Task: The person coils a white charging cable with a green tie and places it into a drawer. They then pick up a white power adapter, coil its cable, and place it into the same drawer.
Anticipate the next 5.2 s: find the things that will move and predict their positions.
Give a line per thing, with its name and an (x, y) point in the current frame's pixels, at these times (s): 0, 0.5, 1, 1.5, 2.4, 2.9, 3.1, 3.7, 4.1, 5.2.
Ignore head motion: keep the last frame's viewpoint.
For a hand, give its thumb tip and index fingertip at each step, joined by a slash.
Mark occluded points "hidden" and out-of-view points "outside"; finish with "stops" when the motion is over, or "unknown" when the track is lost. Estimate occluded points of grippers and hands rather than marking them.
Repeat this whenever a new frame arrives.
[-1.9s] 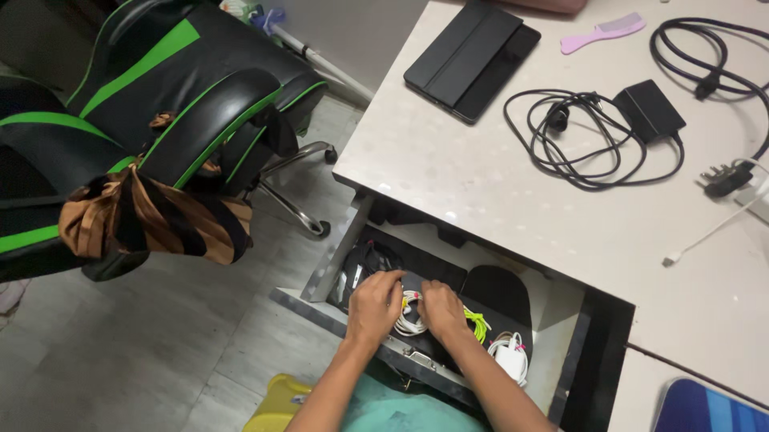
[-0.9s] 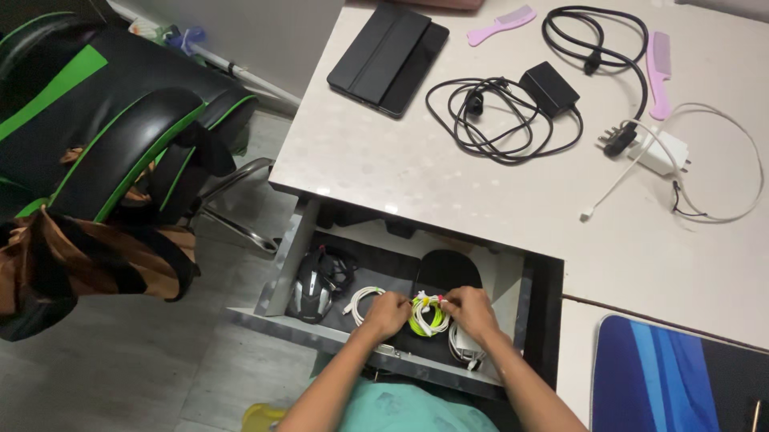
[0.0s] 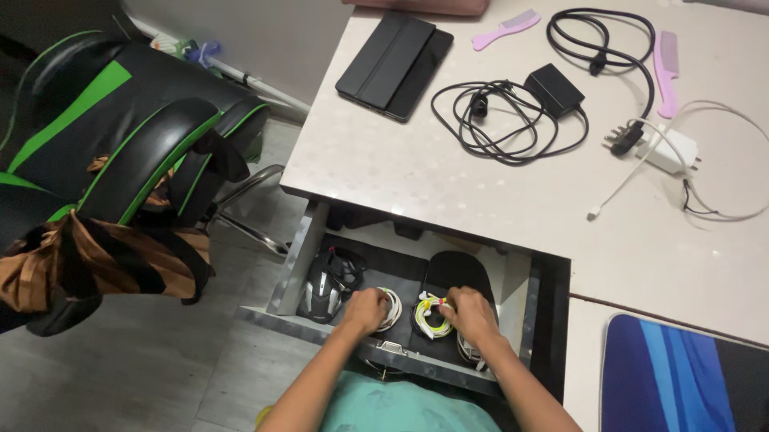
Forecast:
white coiled cable with green tie: (386, 310) (370, 307) (370, 307) (370, 307) (382, 306) (422, 290) (448, 301) (439, 306) (434, 317) (426, 317)
left hand: (383, 301)/(387, 297) (424, 298)/(432, 305) (413, 291)/(428, 304) (418, 303)/(407, 306) (376, 322)/(377, 313) (433, 323)/(432, 315) (446, 315)/(436, 294) (424, 302)/(432, 286) (422, 305)/(422, 290) (408, 313)/(419, 307)
right hand: (445, 308)/(452, 301) (460, 307)/(457, 283) (447, 310)/(446, 286) (453, 306)/(450, 280) (466, 313)/(455, 299) (436, 296)/(429, 289) (464, 294)/(452, 293) (456, 311)/(455, 294) (452, 320)/(453, 315) (432, 312)/(432, 290)

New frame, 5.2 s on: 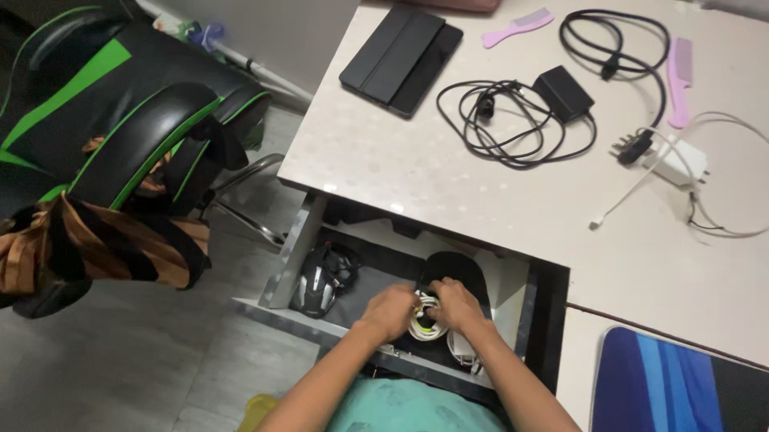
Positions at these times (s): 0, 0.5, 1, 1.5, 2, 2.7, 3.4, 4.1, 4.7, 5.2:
white coiled cable with green tie: (425, 317) (411, 310) (409, 309) (397, 305) (353, 300) (352, 297) (370, 299) stops
neon green coiled cable: (425, 322) (412, 311) (413, 314) (401, 311) (357, 304) (351, 295) (372, 296) stops
left hand: (408, 311)/(419, 305) (409, 342)/(415, 336) (404, 342)/(409, 327) (388, 340)/(393, 323) (342, 326)/(347, 324) (348, 321)/(350, 319) (436, 351)/(441, 345) (444, 347)/(448, 342) (337, 262)/(355, 252) (295, 262)/(308, 245)
right hand: (431, 311)/(433, 290) (428, 309)/(425, 290) (423, 308)/(423, 290) (409, 301)/(411, 285) (367, 294)/(367, 278) (364, 298)/(370, 273) (461, 343)/(473, 301) (467, 347)/(475, 307) (429, 308)/(436, 280) (330, 282)/(337, 251)

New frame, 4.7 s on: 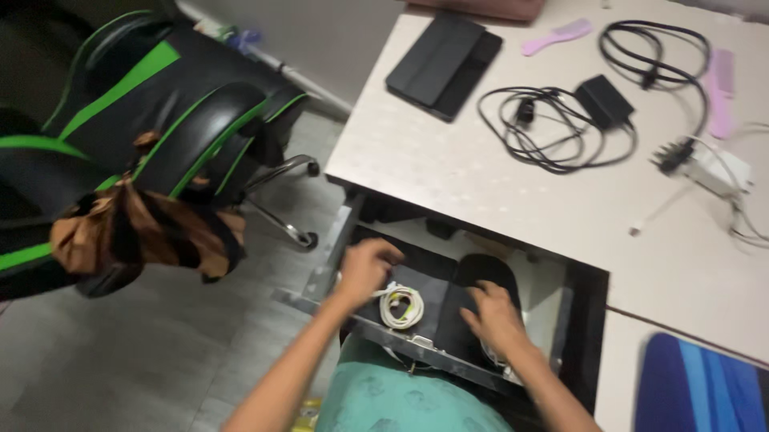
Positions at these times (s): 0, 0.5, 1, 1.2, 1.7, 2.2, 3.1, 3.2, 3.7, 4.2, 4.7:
black and silver wired mouse: (352, 281) (358, 281) (361, 292) (360, 291) (367, 283) (364, 282) (366, 272) (366, 272) (362, 269) (364, 265) (359, 274)
left hand: (379, 261)/(397, 252) (335, 261)/(348, 244) (360, 268)/(382, 232) (361, 270)/(379, 253) (363, 271)/(363, 271) (353, 276)/(353, 273) (352, 274)/(352, 270) (352, 278)/(353, 273) (350, 283)/(351, 279) (356, 282)/(359, 277) (344, 272)/(363, 255)
right hand: (464, 312)/(472, 285) (366, 282)/(374, 252) (361, 278)/(372, 254) (360, 281)/(369, 266) (372, 288)/(368, 269) (388, 271)/(391, 257) (379, 274)/(390, 262) (377, 272)/(388, 259) (375, 273)/(385, 264) (378, 268)/(390, 254) (382, 252)/(378, 241)

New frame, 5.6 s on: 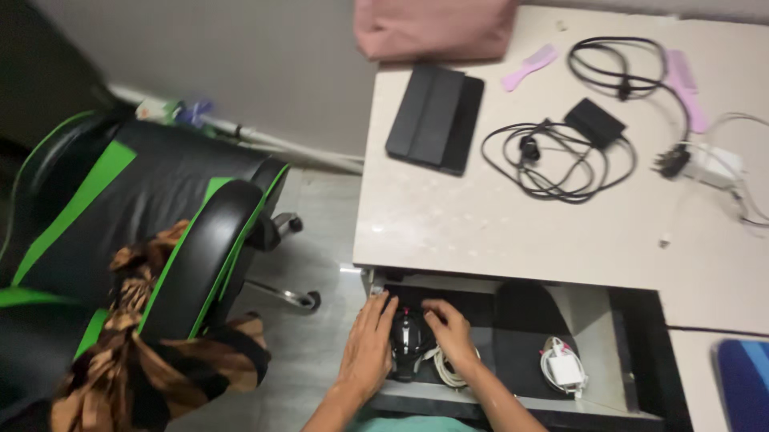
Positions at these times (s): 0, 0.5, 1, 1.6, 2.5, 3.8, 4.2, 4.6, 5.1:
white power adapter with long cable: (715, 166) (715, 166) (715, 166) (715, 166) (690, 173) (745, 171) outside stops
black power cord with plug: (627, 83) (627, 83) (627, 83) (627, 83) (627, 83) (629, 85) (625, 91) (617, 95) (612, 96)
left hand: (382, 340)/(394, 296) (449, 255)/(456, 226) (449, 260)/(448, 231) (447, 249)/(450, 230) (443, 248)/(446, 232) (628, 189)/(601, 168) (610, 179)/(599, 171) (604, 189)/(601, 179) (586, 199)/(590, 181)
right hand: (429, 313)/(428, 305) (506, 344)/(506, 338) (535, 256)/(540, 240) (528, 254)/(537, 239) (666, 210)/(688, 183) (610, 224)/(623, 192) (627, 200)/(627, 176) (614, 192)/(617, 175) (662, 181)/(676, 171)

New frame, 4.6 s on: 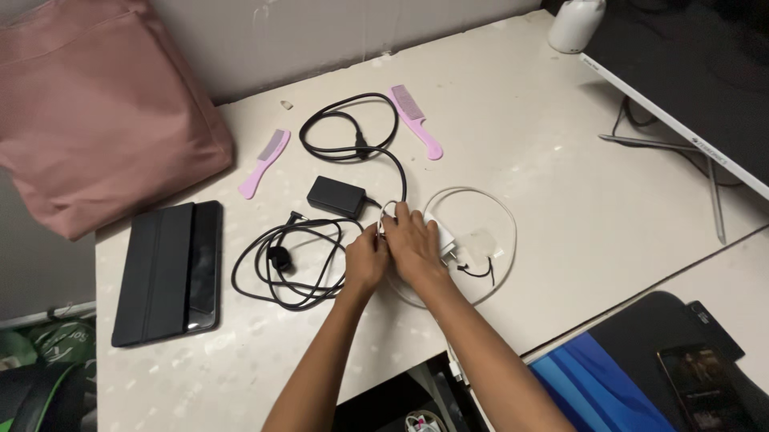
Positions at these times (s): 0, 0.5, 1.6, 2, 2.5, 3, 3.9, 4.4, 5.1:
white power adapter with long cable: (441, 239) (441, 239) (422, 248) (388, 300) outside hidden outside outside hidden
left hand: (382, 238)/(381, 225) (370, 255)/(369, 233) (363, 328)/(368, 299) (341, 389)/(346, 358) (267, 364)/(294, 324) outside/(182, 374) outside/(156, 429) outside/(140, 368) outside/(342, 380)
right hand: (391, 238)/(385, 221) (426, 210)/(435, 194) (464, 231)/(465, 217) (417, 285)/(427, 252) (345, 356)/(361, 311) outside/(243, 421) (473, 263)/(462, 254) (504, 212)/(507, 208) (339, 373)/(309, 365)

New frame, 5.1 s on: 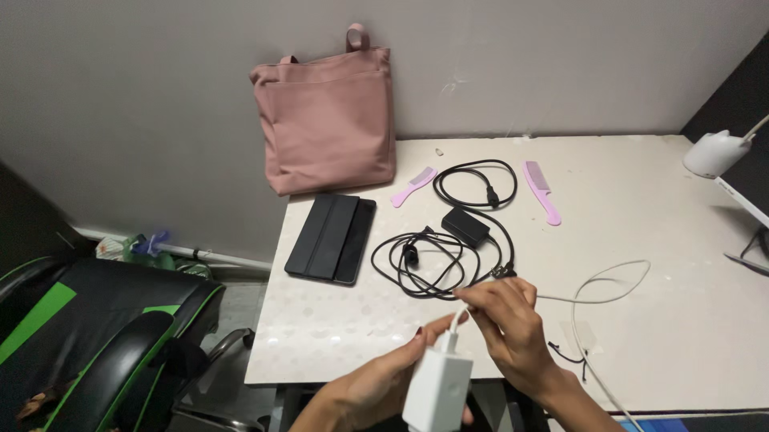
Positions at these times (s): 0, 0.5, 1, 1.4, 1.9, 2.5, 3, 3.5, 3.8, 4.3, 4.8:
white power adapter with long cable: (437, 389) (542, 401) (494, 296) (446, 279) (344, 301) (329, 411) (362, 345) (305, 270) (328, 320) (331, 370) (271, 293)
left hand: (423, 325)/(466, 319) (543, 397)/(559, 335) (529, 309)/(468, 223) (467, 282)/(410, 216) (355, 295)/(309, 242) (307, 416)/(342, 318) (315, 340)/(335, 266) (311, 264)/(290, 213) (346, 313)/(343, 253) (301, 369)/(331, 289) (221, 289)/(231, 228)
right hand: (470, 308)/(458, 291) (544, 322)/(527, 299) (510, 346)/(508, 348) (501, 351)/(500, 336) (396, 340)/(397, 330) (342, 292)/(360, 263) (408, 320)/(399, 331) (417, 396)/(409, 372) (370, 316)/(408, 300) (341, 273)/(335, 277) (354, 349)/(348, 345)

